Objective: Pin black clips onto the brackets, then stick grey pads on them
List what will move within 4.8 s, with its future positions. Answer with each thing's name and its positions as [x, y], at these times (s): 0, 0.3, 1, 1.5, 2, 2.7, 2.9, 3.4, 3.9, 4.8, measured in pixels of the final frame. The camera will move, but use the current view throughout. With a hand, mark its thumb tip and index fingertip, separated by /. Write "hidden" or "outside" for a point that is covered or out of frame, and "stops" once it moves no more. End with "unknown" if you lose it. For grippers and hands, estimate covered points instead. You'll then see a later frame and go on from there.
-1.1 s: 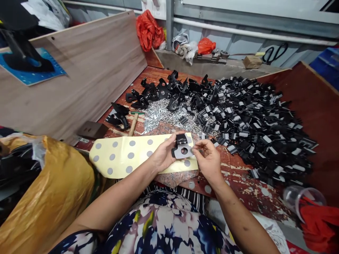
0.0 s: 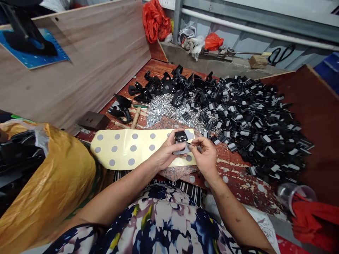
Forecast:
black plastic clip bracket: hidden hidden hidden [140, 85] [175, 152] [184, 155] [187, 155] [184, 155] [170, 137] [164, 144]
grey pad with a hole: [190, 135] [190, 135] [190, 135] [190, 135] [190, 135] [190, 135] [187, 136] [186, 137] [194, 137] [166, 151]
right hand: [191, 145]/[193, 144] [188, 151]/[189, 145] [142, 108]/[136, 107] [137, 98]/[136, 105] [196, 140]/[189, 139] [197, 136]/[191, 137] [195, 139]/[188, 136] [189, 135]/[182, 131] [203, 132]/[207, 122] [174, 145]/[176, 140]

